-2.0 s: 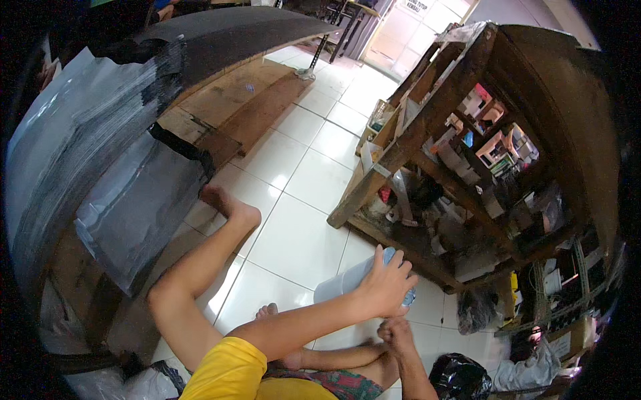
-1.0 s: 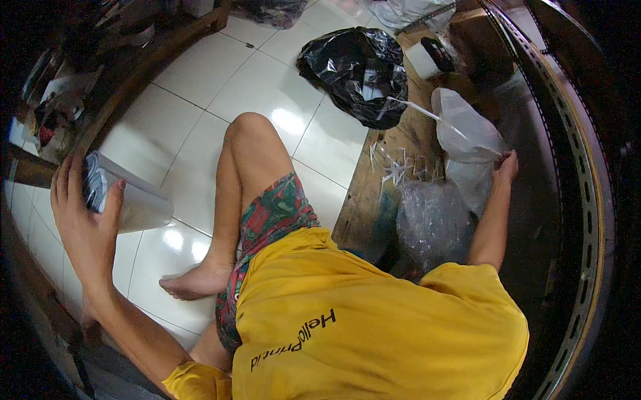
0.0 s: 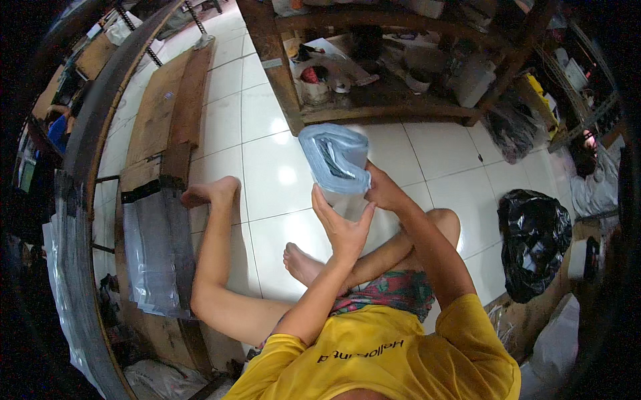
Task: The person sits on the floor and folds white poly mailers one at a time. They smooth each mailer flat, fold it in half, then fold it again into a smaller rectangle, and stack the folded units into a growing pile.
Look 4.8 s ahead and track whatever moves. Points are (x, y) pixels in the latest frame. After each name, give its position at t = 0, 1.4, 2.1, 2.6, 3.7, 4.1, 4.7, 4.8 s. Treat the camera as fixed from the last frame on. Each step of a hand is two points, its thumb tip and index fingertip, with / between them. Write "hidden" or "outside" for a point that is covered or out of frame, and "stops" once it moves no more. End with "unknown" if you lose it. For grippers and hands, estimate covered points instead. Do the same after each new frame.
stack of white poly mailers: (339, 165) (330, 203) (368, 208) (363, 206) (372, 208) stops
left hand: (372, 206)/(315, 185) (318, 204)/(316, 193) (342, 217)/(328, 216) (340, 220)/(337, 217) (331, 215)/(330, 214) (323, 215)/(321, 214) stops
right hand: (348, 190)/(346, 161) (366, 158)/(369, 149) (410, 192)/(426, 175) (349, 223)/(369, 184) (433, 189)/(438, 163) (366, 199)/(381, 173) (355, 214)/(350, 183) (362, 208)/(359, 177)

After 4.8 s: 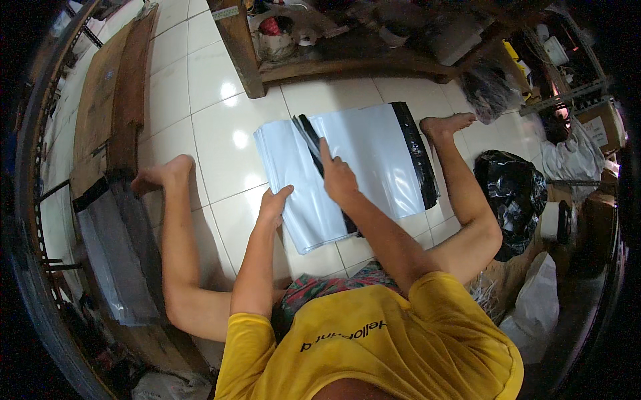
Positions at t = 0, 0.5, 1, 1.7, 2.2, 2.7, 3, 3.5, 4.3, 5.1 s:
stack of white poly mailers: (346, 172) (344, 174) (331, 175) stops
left hand: (292, 186)/(288, 182) (291, 185)/(284, 183) (271, 190)/(265, 189) (274, 191)/(256, 172) (307, 214)/(292, 188) (303, 211)/(284, 186) (299, 209)/(278, 187) (300, 210)/(280, 187) (311, 247)/(311, 229) (308, 233)/(304, 231)
right hand: (332, 174)/(326, 140) (425, 152)/(438, 136) (381, 167)/(395, 146) (366, 173)/(374, 147) (293, 181)/(294, 149) (353, 134)/(361, 107) (320, 223)/(321, 191) (381, 195)/(385, 167) (364, 229)/(352, 218) (362, 220)/(360, 214)

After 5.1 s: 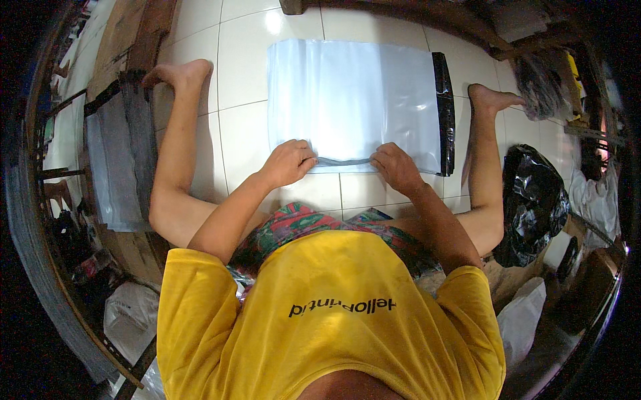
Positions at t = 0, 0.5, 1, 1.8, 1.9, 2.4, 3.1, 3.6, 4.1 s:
bundle of white poly mailers with black flaps: (358, 105) (357, 103) (358, 105) (357, 103) (358, 106) (361, 107) (362, 133) (361, 128) (359, 127)
left hand: (313, 162)/(310, 160) (316, 163)/(316, 157) (296, 168)/(303, 154) (273, 161)/(280, 146) (272, 165)/(283, 150) (279, 168)/(288, 151) (276, 131)/(280, 138) (267, 113)/(275, 127) (262, 114)/(261, 118)
right hand: (375, 165)/(375, 158) (377, 165)/(376, 157) (395, 167)/(386, 152) (434, 163)/(424, 148) (436, 164)/(426, 148) (445, 163)/(434, 147) (451, 139)/(450, 135) (449, 119)/(450, 122) (410, 145)/(402, 117)

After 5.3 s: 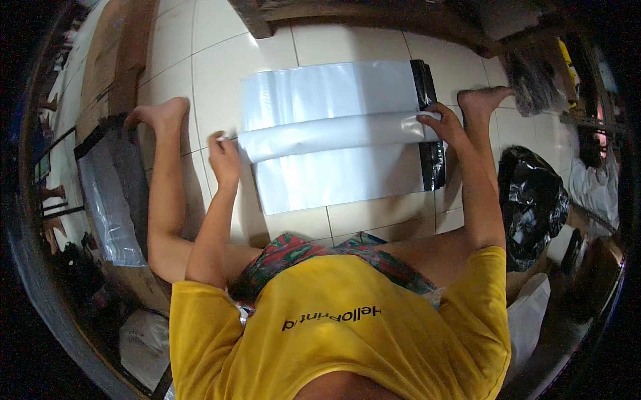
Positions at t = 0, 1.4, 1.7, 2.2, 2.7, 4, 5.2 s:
bundle of white poly mailers with black flaps: (339, 133) (339, 112) (342, 91) (355, 158) (352, 127) (418, 181) (351, 112)
left hand: (229, 138)/(227, 136) (307, 136)/(306, 105) (308, 109)/(309, 92) (326, 189)/(319, 164) (321, 254)/(332, 184) (356, 292)/(361, 216) (355, 240)/(321, 193)
right hand: (418, 119)/(425, 110) (381, 129)/(376, 96) (383, 96)/(393, 74) (383, 135)/(357, 120) (349, 156)/(328, 110) (485, 115)/(438, 50) (342, 75)/(362, 51)

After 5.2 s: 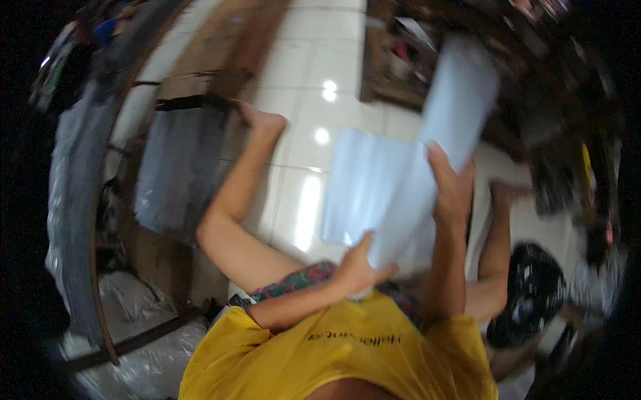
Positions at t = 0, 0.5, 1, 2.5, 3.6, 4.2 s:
bundle of white poly mailers with black flaps: (426, 175) (442, 190) (456, 201) (477, 181) (454, 204) (475, 209)
left hand: (395, 272)/(378, 232) (396, 281)/(388, 240) (395, 285)/(396, 237) (376, 287)/(404, 277) (400, 269)/(414, 243) (402, 289)/(414, 258)
right hand: (436, 148)/(443, 139) (475, 133)/(471, 121) (510, 148)/(493, 124) (519, 187)/(471, 141) (497, 176)/(470, 131) (517, 206)/(480, 138)

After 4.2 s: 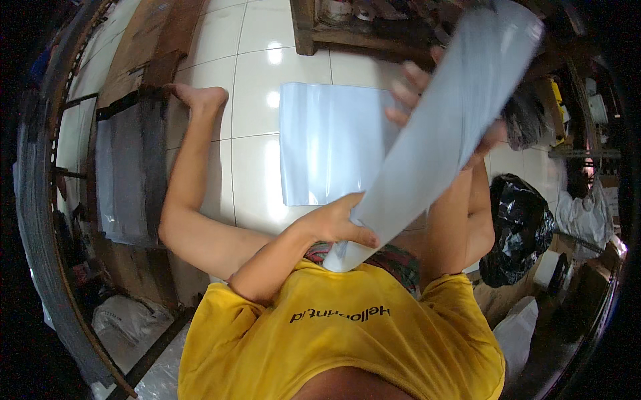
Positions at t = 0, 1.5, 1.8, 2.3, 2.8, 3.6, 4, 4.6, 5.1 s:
bundle of white poly mailers with black flaps: (441, 140) (437, 141) (422, 119) (427, 116) (375, 55) (368, 77) (372, 91) (335, 73) (400, 98)
left hand: (378, 240)/(386, 204) (396, 237)/(389, 188) (391, 217)/(373, 171) (389, 215)/(371, 159) (377, 150)/(341, 93) (360, 167)/(310, 119) (357, 173)/(322, 134) (353, 155)/(336, 134) (359, 164)/(324, 125)
right hand: (490, 130)/(431, 61) (475, 107)/(435, 59) (441, 81)/(443, 58) (478, 87)/(421, 51) (370, 81)/(411, 6) (366, 161)/(403, 53) (386, 162)/(401, 50) (372, 92)/(388, 31) (575, 36)/outside

